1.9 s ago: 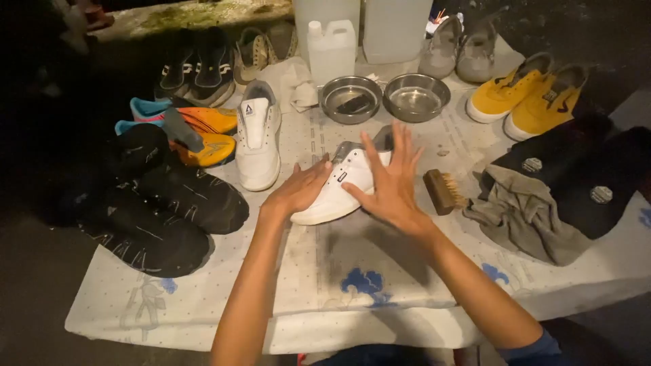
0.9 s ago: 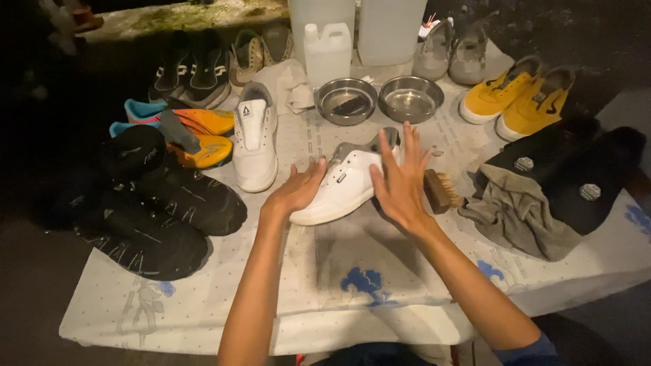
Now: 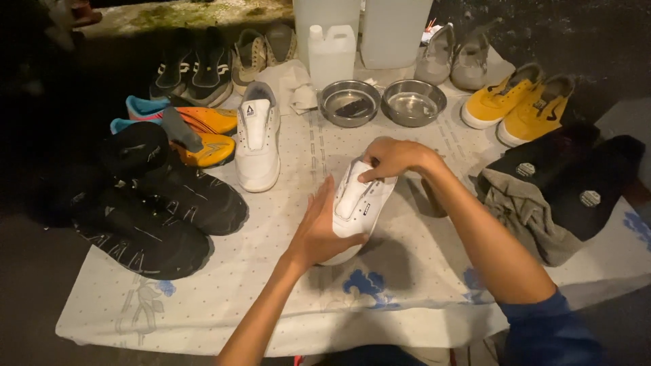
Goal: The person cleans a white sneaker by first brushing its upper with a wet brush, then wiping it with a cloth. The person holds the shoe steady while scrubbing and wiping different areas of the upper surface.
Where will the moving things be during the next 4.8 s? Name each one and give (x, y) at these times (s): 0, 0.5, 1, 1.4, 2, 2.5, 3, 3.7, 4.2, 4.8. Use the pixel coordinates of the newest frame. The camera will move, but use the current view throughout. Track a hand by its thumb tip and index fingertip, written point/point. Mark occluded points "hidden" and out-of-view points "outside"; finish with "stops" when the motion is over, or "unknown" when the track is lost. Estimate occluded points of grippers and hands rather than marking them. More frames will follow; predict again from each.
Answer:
white sneaker: (360, 202) (356, 198) (368, 201) (366, 202) (378, 212) (382, 207) (381, 210) (377, 202) (381, 213) (380, 210)
wooden shoe brush: (432, 196) (432, 196) (432, 196) (435, 190) (356, 83) (338, 91) (338, 87) (347, 80) (356, 80) (348, 66)
left hand: (374, 239)/(333, 177) (387, 218)/(328, 171) (369, 222)/(372, 182) (380, 193)/(378, 190) (387, 191)/(380, 206) (381, 185)/(362, 217) (374, 182)/(370, 213) (385, 162)/(381, 194) (367, 175)/(370, 193) (367, 171)/(382, 187)
right hand: (360, 180)/(377, 178) (350, 187)/(338, 170) (425, 168)/(433, 145) (427, 212)/(443, 182) (368, 93)/(361, 72) (353, 99)/(338, 86) (356, 89)/(341, 80) (355, 89)/(351, 76) (359, 88)/(360, 76) (354, 76)/(357, 64)

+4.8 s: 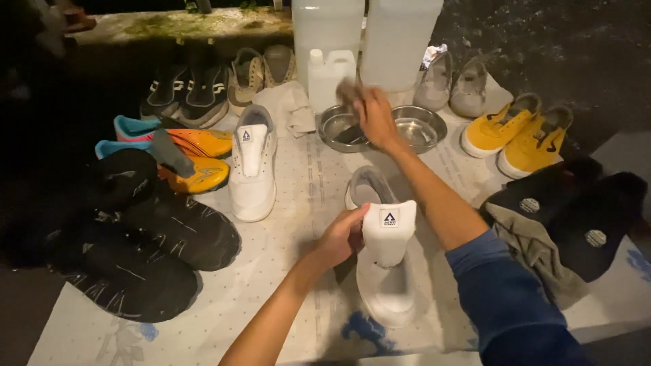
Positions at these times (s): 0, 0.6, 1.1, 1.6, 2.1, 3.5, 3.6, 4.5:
wooden shoe brush: (350, 95) (352, 89) (354, 90) (362, 69) (349, 108) (416, 122) (414, 122) (439, 66)
left hand: (368, 203)/(384, 220) (369, 207)/(377, 227) (371, 206)/(381, 224) (373, 207)/(400, 212) (372, 210)/(385, 200) (362, 217)/(381, 207) (367, 220)/(385, 211) (352, 210)/(384, 204)
right hand: (354, 102)/(357, 90) (357, 98)/(362, 88) (361, 99)/(362, 87) (370, 83)/(371, 59) (348, 111)/(347, 104) (419, 126)/(417, 114) (417, 129)/(416, 112) (440, 80)/(448, 59)

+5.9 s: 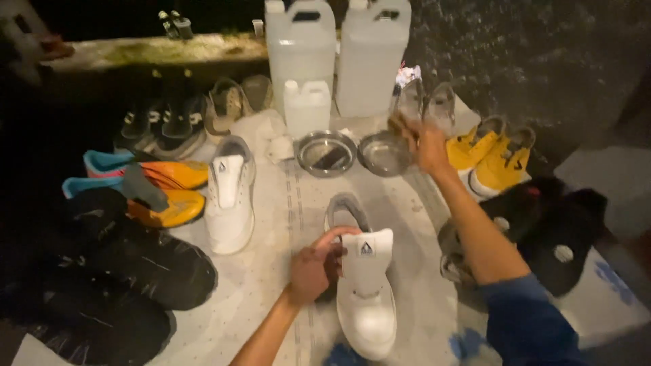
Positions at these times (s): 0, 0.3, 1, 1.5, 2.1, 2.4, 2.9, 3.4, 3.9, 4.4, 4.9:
white sneaker: (362, 274) (362, 274) (362, 274) (363, 273) (365, 276) (367, 261) (368, 260) (365, 264) (363, 262) (365, 258) (366, 265)
wooden shoe brush: (403, 127) (415, 121) (406, 124) (422, 116) (431, 141) (415, 172) (407, 224) (400, 247) (374, 239) stops
left hand: (321, 252)/(353, 232) (335, 244)/(355, 231) (326, 247)/(351, 231) (364, 294)/(360, 230) (367, 282)/(363, 231) (366, 265)/(354, 219) (375, 261)/(342, 214) (370, 267)/(350, 226) (373, 269)/(349, 226) (374, 269)/(354, 233) (362, 261)/(347, 219)
right hand: (403, 134)/(402, 122) (405, 129)/(408, 115) (402, 125)/(403, 116) (425, 121)/(445, 98) (414, 147)/(454, 133) (411, 181)/(430, 156) (396, 236)/(429, 202) (380, 255)/(426, 233) (348, 253)/(389, 223) (348, 247)/(387, 215) (349, 252)/(382, 212)

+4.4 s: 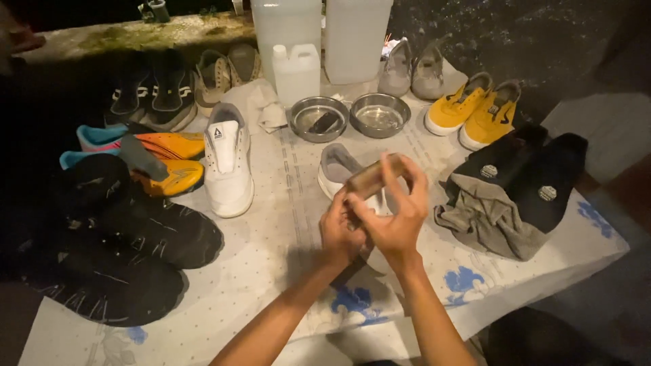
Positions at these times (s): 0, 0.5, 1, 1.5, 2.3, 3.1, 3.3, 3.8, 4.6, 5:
wooden shoe brush: (372, 178) (372, 177) (386, 163) (389, 162) (376, 175) (380, 185) (391, 169) (396, 175) (399, 175) (391, 193)
left hand: (374, 217)/(352, 185) (361, 210)/(346, 171) (358, 197)/(336, 165) (358, 197)/(341, 169) (363, 200)/(340, 161) (377, 218)/(347, 167) (376, 217)/(348, 168) (374, 217)/(345, 169) (369, 212)/(349, 165) (370, 214)/(350, 167)
right hand: (349, 192)/(384, 156) (350, 196)/(379, 154) (382, 166)/(395, 142) (386, 160)/(395, 143) (357, 191)/(388, 154) (366, 205)/(385, 165) (376, 181)/(400, 151) (382, 186)/(407, 160) (394, 198)/(400, 159) (395, 221)/(389, 184)

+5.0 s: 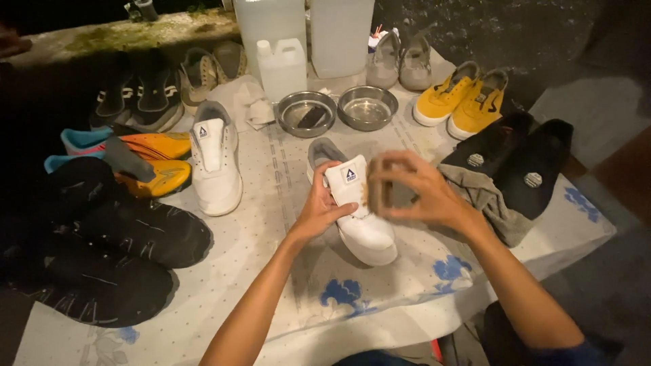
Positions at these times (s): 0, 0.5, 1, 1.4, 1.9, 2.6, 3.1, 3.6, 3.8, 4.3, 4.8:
wooden shoe brush: (375, 186) (382, 164) (372, 200) (377, 182) (375, 186) (346, 191) (367, 180) (376, 185) (350, 205) (363, 188) (383, 172)
left hand: (356, 208)/(335, 161) (356, 206)/(340, 162) (356, 205)/(335, 155) (356, 199)/(335, 150) (355, 208)/(335, 151) (280, 170)/(343, 151) (270, 172)/(343, 154) (271, 171)/(343, 153) (273, 172)/(343, 156) (283, 177)/(345, 157) (287, 177)/(344, 158)
right hand: (381, 213)/(373, 177) (381, 190)/(379, 157) (376, 226)/(364, 193) (385, 207)/(375, 176) (372, 213)/(368, 175) (322, 208)/(352, 176) (346, 197)/(376, 166) (357, 197)/(387, 171) (330, 224)/(355, 188) (340, 201)/(370, 172) (363, 178)/(398, 158)

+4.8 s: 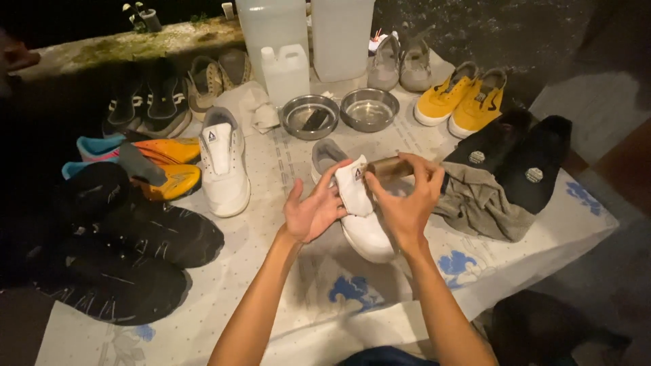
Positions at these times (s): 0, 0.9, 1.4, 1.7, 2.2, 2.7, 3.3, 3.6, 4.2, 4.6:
wooden shoe brush: (387, 170) (386, 163) (381, 154) (365, 167) (356, 170) (388, 160) (376, 152) (369, 149) (376, 143) (374, 152)
left hand: (294, 176)/(349, 158) (296, 175)/(343, 153) (310, 180)/(349, 161) (301, 174)/(351, 157) (288, 173)/(360, 167) (342, 182)/(337, 157) (349, 187)/(322, 154) stops
right hand: (367, 177)/(401, 156) (376, 168)/(399, 148) (368, 160)/(388, 137) (352, 186)/(371, 151) (334, 188)/(355, 152) (366, 170)/(396, 142) (351, 160)/(378, 137) (344, 164)/(366, 136) (354, 154)/(369, 135) (364, 143)/(365, 131)

